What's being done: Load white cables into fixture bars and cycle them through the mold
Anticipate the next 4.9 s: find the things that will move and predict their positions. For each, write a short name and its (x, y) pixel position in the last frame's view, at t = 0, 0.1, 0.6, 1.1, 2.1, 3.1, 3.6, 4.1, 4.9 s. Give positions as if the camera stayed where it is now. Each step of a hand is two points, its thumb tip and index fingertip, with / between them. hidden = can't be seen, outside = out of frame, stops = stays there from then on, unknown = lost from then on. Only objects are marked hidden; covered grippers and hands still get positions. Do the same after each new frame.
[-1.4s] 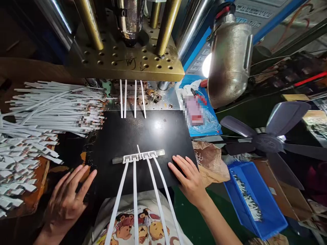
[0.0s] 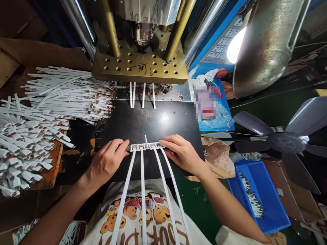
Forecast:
metal fixture bar: (145, 148) (145, 147) (145, 145) (148, 145) (128, 151) (142, 151) (138, 149) (138, 149) (135, 150)
white plastic runner: (147, 145) (147, 145) (179, 127) hidden hidden hidden hidden hidden hidden
bunch of four white molded cables: (151, 193) (151, 193) (145, 191) (151, 194) outside hidden hidden hidden hidden
flat white cable: hidden hidden hidden hidden hidden (185, 193) (148, 200) (152, 198) (150, 195)
flat white cable: hidden hidden hidden hidden hidden hidden (97, 192) (120, 188) (127, 189)
left hand: (125, 152)/(127, 143) (126, 148)/(131, 144) (127, 149)/(130, 147) (132, 160)/(142, 150) outside (104, 108)/(102, 103) (130, 153)/(134, 152) (131, 153)/(134, 152) (98, 114)/(101, 117)
right hand: (166, 152)/(161, 145) (164, 146)/(158, 145) (186, 116)/(181, 114) (192, 149)/(186, 141) (67, 121)/(70, 122) (154, 154)/(152, 154) (146, 152)/(143, 155) (146, 152)/(141, 155) (107, 104)/(106, 104)

